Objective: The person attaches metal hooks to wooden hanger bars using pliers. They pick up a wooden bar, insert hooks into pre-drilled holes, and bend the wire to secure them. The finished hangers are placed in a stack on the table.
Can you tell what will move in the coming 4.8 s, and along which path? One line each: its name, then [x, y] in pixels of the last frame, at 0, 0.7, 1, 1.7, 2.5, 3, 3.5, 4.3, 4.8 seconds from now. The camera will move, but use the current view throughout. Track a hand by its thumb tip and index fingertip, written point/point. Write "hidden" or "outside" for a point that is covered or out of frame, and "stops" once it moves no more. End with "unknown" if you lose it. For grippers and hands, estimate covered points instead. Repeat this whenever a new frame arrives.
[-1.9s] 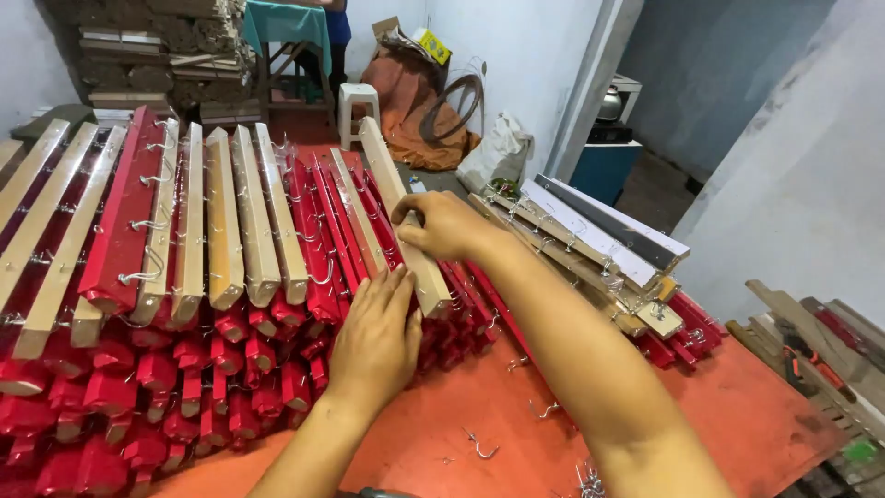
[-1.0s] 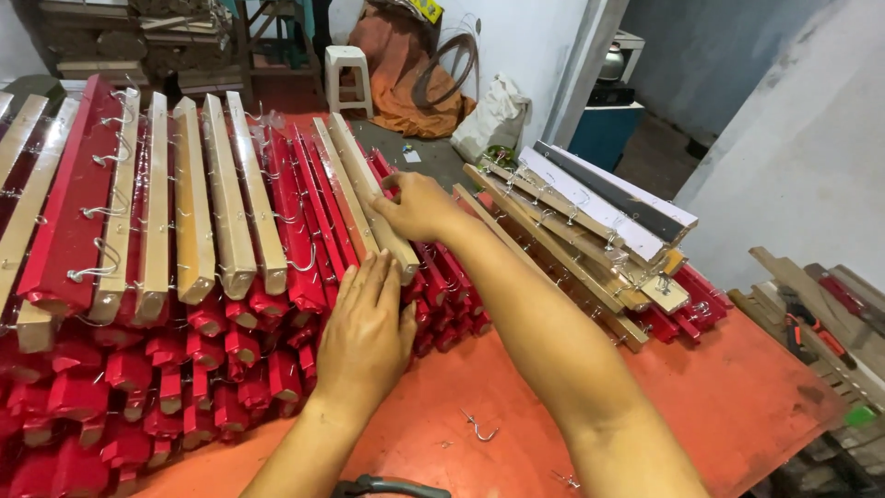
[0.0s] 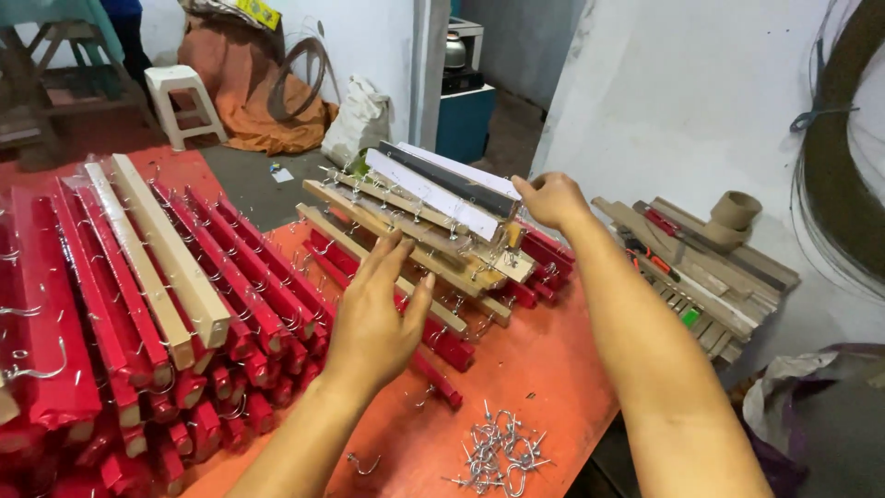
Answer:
golden wooden hook bar with dark back: [448, 180] [447, 177] [446, 174] [453, 161] [459, 151] [393, 298] [353, 366] outside outside
left hand: [432, 281]/[411, 245] [448, 291]/[437, 262] [442, 295]/[433, 270] [436, 298]/[432, 276] [429, 301]/[426, 283] [384, 277]/[404, 284] [367, 401]/[366, 361] outside outside
right hand: [512, 182]/[532, 194] [501, 205]/[512, 206] [506, 189]/[515, 191] [516, 182]/[516, 194] [545, 174]/[543, 185] [514, 404]/[523, 374] [501, 488]/[482, 482] outside outside

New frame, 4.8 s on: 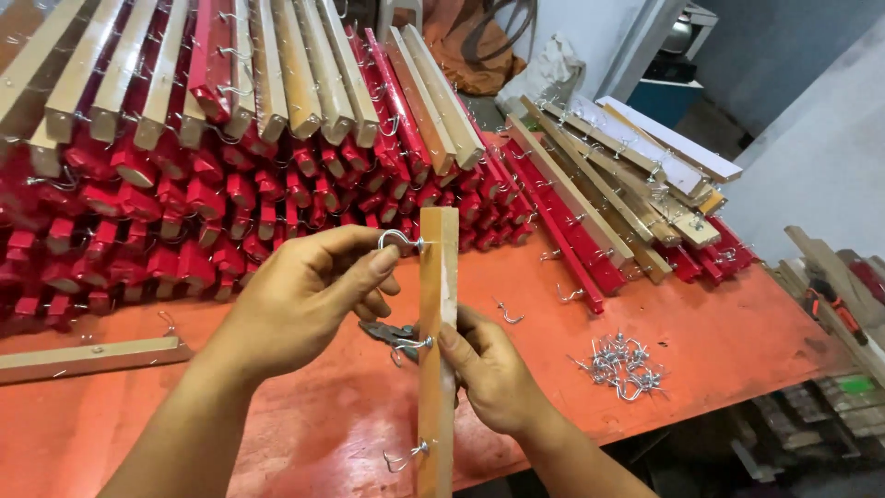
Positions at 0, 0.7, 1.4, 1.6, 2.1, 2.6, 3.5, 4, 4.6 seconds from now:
golden wooden hook bar with dark back: [437, 436] [416, 464] [389, 467] [378, 470] [353, 468] [338, 468] [341, 470] [345, 464] [372, 468]
pliers with dark teal handles: [404, 339] [404, 339] [404, 339] [404, 339] [407, 340] [428, 327] [438, 330] [421, 333] [413, 375]
left hand: [390, 258]/[408, 255] [376, 263]/[421, 236] [400, 349]/[403, 283] [395, 351]/[394, 288] [370, 347]/[341, 321] [351, 357]/[324, 323] [365, 357]/[329, 325] [368, 356]/[332, 324] [376, 328]/[351, 255]
right hand: [441, 327]/[426, 341] [408, 398]/[404, 376] [369, 428]/[371, 376] [355, 437]/[361, 383] [387, 376]/[402, 318] [411, 318]/[415, 323] [456, 349]/[433, 344] [427, 338]/[469, 364] [411, 380]/[389, 399]

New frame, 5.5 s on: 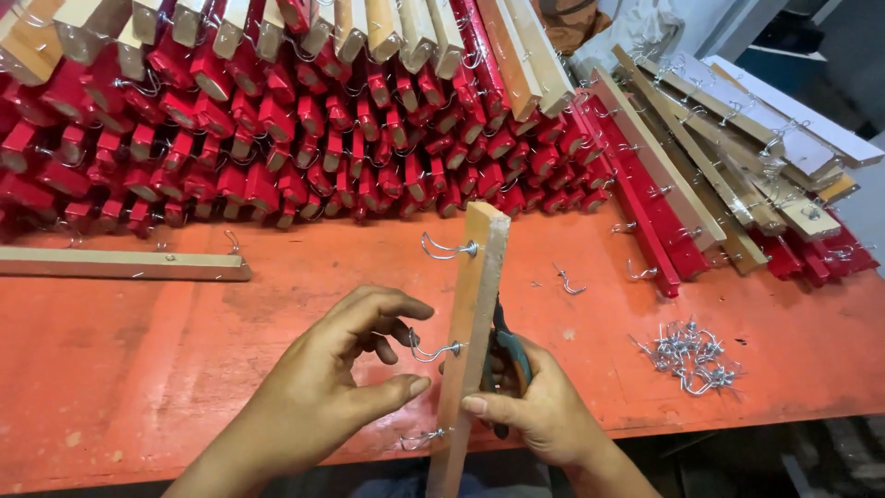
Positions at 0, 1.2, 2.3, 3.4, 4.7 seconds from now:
golden wooden hook bar with dark back: [452, 429] [396, 464] [399, 449] [479, 298] [501, 269]
pliers with dark teal handles: [506, 353] [453, 376] [472, 393] [508, 329] [532, 292]
left hand: [425, 379]/[431, 322] [433, 420]/[402, 385] [428, 397]/[411, 355] [429, 306]/[419, 262] [512, 325]/[512, 240]
right hand: [464, 402]/[460, 362] [462, 410]/[454, 409] [491, 390]/[522, 437] [470, 368]/[466, 334] [482, 344]/[477, 288]

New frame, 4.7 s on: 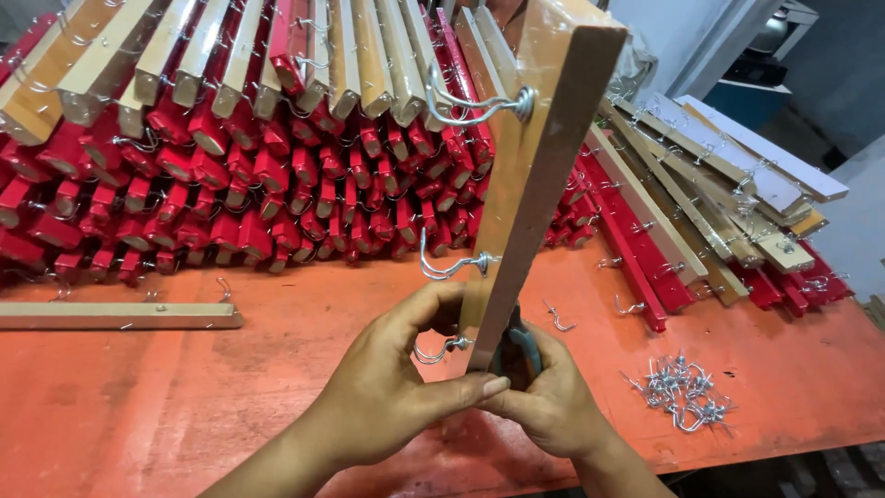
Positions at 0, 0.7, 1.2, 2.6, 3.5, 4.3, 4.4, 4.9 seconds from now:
golden wooden hook bar with dark back: [489, 321] [413, 310] [423, 302] [483, 314] [484, 373] [444, 467] [440, 479] outside
pliers with dark teal handles: [520, 346] [531, 343] [521, 336] [536, 319] [558, 344] [497, 395] [492, 405] [465, 422]
left hand: [501, 382]/[499, 297] [457, 349]/[438, 313] [463, 349]/[443, 298] [483, 322]/[450, 281] outside [408, 378]/[414, 356] [408, 417]/[410, 356] [359, 338]/[440, 327]
right hand: [473, 393]/[467, 335] [540, 370]/[521, 340] [531, 365]/[508, 343] [522, 363]/[487, 346] [532, 338]/[501, 323] [457, 435]/[450, 411] [451, 448]/[437, 429] [428, 480]/[416, 438]

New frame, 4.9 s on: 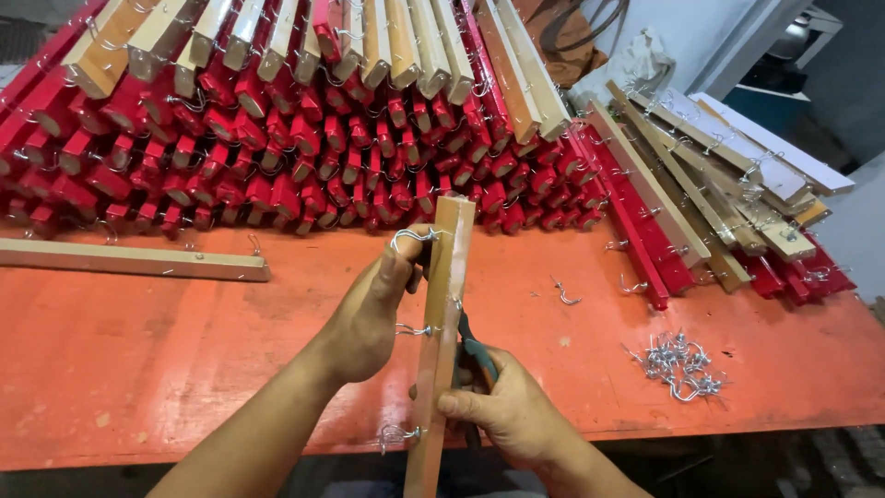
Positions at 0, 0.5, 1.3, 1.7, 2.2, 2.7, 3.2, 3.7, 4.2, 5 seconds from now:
golden wooden hook bar with dark back: [429, 429] [425, 438] [413, 433] [411, 433] [423, 427] [410, 405] [414, 407] [429, 418] [427, 429] [425, 422]
pliers with dark teal handles: [474, 360] [469, 368] [453, 366] [514, 370] [502, 365] [481, 370] [455, 378] [466, 366] [457, 386] [456, 379]
left hand: [392, 252]/[458, 264] [404, 267]/[452, 250] [436, 293]/[442, 269] [420, 313]/[431, 272] [431, 307]/[446, 273] [408, 297]/[430, 261] [419, 287]/[436, 238] [416, 255]/[418, 216] [391, 241]/[389, 232] [313, 153]/[420, 153]
right hand: [441, 402]/[429, 376] [436, 411]/[435, 384] [428, 403]/[431, 394] [520, 381]/[530, 404] [513, 373]/[510, 393] [485, 362]/[497, 402] [460, 383]/[430, 398] [423, 423]/[426, 361] [404, 454]/[412, 394] [402, 450]/[409, 382]

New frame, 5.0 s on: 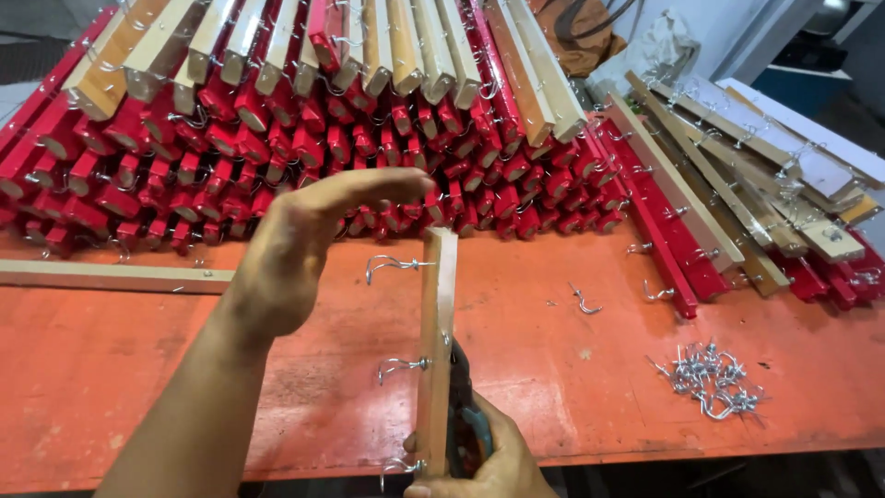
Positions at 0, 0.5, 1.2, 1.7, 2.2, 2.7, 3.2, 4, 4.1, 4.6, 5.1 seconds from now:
golden wooden hook bar with dark back: [433, 457] [432, 460] [426, 472] [431, 480] [451, 461] [441, 458] [441, 449] [437, 424] [436, 424] [437, 395] [461, 303]
pliers with dark teal handles: [466, 409] [463, 424] [457, 441] [551, 352] [546, 326] [534, 315] [470, 355] [489, 351] [491, 352] [504, 356] hidden
left hand: [290, 199]/[416, 180] [411, 221]/[450, 254] [471, 284]/[436, 289] [461, 286]/[437, 290] [478, 262]/[471, 282] [461, 250]/[450, 270] [450, 233]/[447, 266] [424, 199]/[457, 217] [421, 200]/[452, 212] [420, 162]/[421, 170] [464, 214]/[481, 223]
right hand: [409, 489]/[417, 411] [322, 482]/[351, 386] [367, 486]/[383, 394] [570, 368]/[551, 384] [567, 337]/[575, 367] [534, 290]/[572, 351] [492, 338]/[469, 393] [480, 372]/[491, 340] [478, 374]/[486, 341] [433, 465]/[446, 455] [460, 374]/[461, 355]

